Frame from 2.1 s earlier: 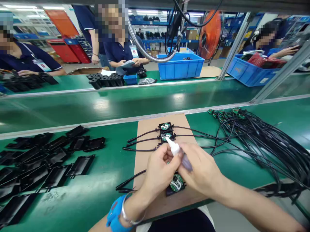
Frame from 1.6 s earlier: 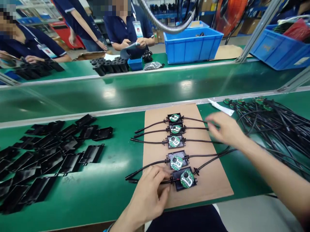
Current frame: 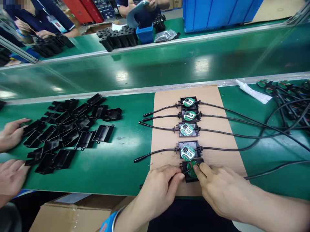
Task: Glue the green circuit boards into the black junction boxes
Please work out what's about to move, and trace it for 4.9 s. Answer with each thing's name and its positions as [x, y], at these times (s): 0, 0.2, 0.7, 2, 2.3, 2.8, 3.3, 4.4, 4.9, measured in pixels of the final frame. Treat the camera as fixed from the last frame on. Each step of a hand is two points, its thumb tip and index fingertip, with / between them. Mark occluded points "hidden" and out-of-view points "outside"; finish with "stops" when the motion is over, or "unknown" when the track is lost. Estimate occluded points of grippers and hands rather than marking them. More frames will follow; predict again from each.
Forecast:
left hand: [181, 174]/[184, 177] [181, 174]/[185, 177] [178, 178]/[183, 175] [189, 184]/[202, 170] [190, 184]/[203, 170] [168, 150]/[173, 146] [174, 151]/[178, 152] [171, 148]/[177, 146] [184, 155]/[190, 153]
right hand: [208, 185]/[200, 177] [206, 183]/[200, 176] [203, 184]/[195, 174] [214, 170]/[209, 174] [212, 170]/[204, 171] [210, 148]/[205, 145] [214, 160]/[213, 166] [201, 157]/[189, 150] [203, 150]/[205, 156]

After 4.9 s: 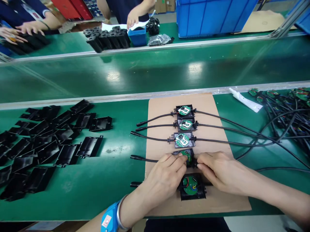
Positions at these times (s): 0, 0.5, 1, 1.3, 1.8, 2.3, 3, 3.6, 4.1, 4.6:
left hand: [181, 170]/[187, 166] [179, 169]/[192, 158] [181, 179]/[196, 166] [164, 140]/[168, 138] [170, 138]/[172, 140] [171, 137]/[174, 138] [169, 143]/[172, 144] [179, 147]/[187, 147] [177, 146]/[194, 141] [177, 150]/[193, 143]
right hand: [200, 164]/[203, 170] [200, 160]/[204, 167] [203, 163]/[205, 167] [200, 140]/[200, 139] [208, 151]/[204, 155] [191, 149]/[186, 144] [190, 151]/[185, 144] [202, 150]/[202, 153] [203, 143]/[201, 148] [202, 140]/[203, 142]

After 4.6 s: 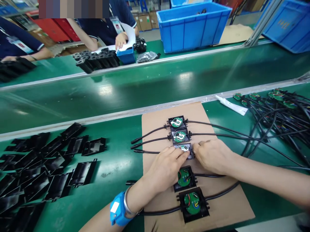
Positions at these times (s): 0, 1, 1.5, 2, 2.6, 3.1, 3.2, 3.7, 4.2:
black junction box with cabled green circuit board: [184, 151] [184, 161] stops
left hand: [175, 163]/[190, 154] [163, 138]/[165, 139] [168, 137]/[171, 139] [167, 137]/[170, 137] [165, 136]/[165, 143] [165, 149]/[176, 137] [166, 152]/[175, 138] [175, 142]/[182, 140] [176, 142]/[182, 140]
right hand: [198, 149]/[199, 151] [198, 135]/[195, 135] [194, 139]/[192, 142] [186, 144]/[183, 142] [187, 144]/[186, 146] [186, 145]/[184, 144] [186, 145]/[184, 145] [194, 142]/[190, 140] [193, 136]/[193, 139]

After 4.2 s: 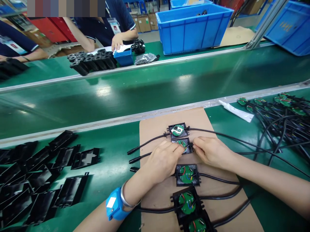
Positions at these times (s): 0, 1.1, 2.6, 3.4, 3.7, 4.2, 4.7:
black junction box with cabled green circuit board: [183, 146] [186, 157] hidden hidden hidden hidden hidden
left hand: [177, 154]/[184, 152] [177, 159]/[186, 153] [164, 135]/[168, 132] [165, 137]/[169, 133] [163, 138]/[171, 130] [175, 139]/[178, 134] [176, 140]/[180, 136]
right hand: [196, 146]/[196, 150] [198, 153]/[195, 156] [186, 134]/[183, 137] [186, 138]/[186, 139] [188, 138]/[185, 139] [196, 136]/[187, 133] [190, 130]/[189, 134]

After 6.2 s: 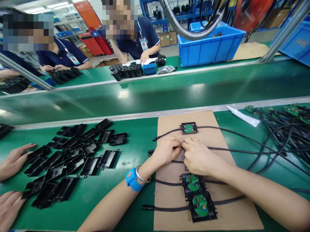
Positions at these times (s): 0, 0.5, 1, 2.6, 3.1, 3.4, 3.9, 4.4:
black junction box with cabled green circuit board: [201, 206] [202, 205] [193, 144] hidden hidden hidden hidden hidden
black junction box with cabled green circuit board: [191, 147] [191, 147] [189, 162] hidden hidden hidden hidden hidden
black junction box with cabled green circuit board: [185, 146] [192, 147] hidden hidden hidden hidden hidden hidden
empty black junction box: hidden hidden hidden hidden hidden [124, 164] [140, 179] [148, 152]
empty black junction box: hidden hidden hidden hidden hidden hidden [121, 171] [135, 152]
empty black junction box: hidden hidden hidden hidden [102, 140] [124, 143] stops
left hand: [180, 147]/[182, 149] [174, 214]/[172, 191] [174, 156]/[175, 136] [152, 105]/[151, 95] [109, 163]/[94, 150] [118, 165]/[112, 153] [108, 163]/[111, 153] [112, 160]/[109, 160]
right hand: [183, 158]/[185, 160] [227, 199]/[220, 187] [212, 148]/[208, 131] unknown

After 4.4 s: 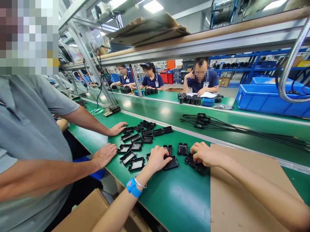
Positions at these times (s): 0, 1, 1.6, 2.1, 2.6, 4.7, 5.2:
empty black junction box: [201, 168] outside outside hidden hidden outside outside
empty black junction box: [192, 161] [262, 223] [273, 229] hidden hidden outside outside
empty black junction box: [183, 150] [260, 201] [272, 206] [259, 199] [264, 201] stops
empty black junction box: [170, 163] [231, 169] [258, 185] [253, 182] [265, 186] stops
empty black junction box: [167, 150] [225, 153] [252, 162] [257, 174] [286, 174] hidden hidden
left hand: [171, 158]/[169, 156] [229, 161]/[223, 161] [256, 167]/[254, 163] [254, 173]/[262, 177] [303, 183]/[303, 182] outside outside
right hand: [198, 161]/[196, 164] outside outside [267, 216]/[262, 207] outside outside outside

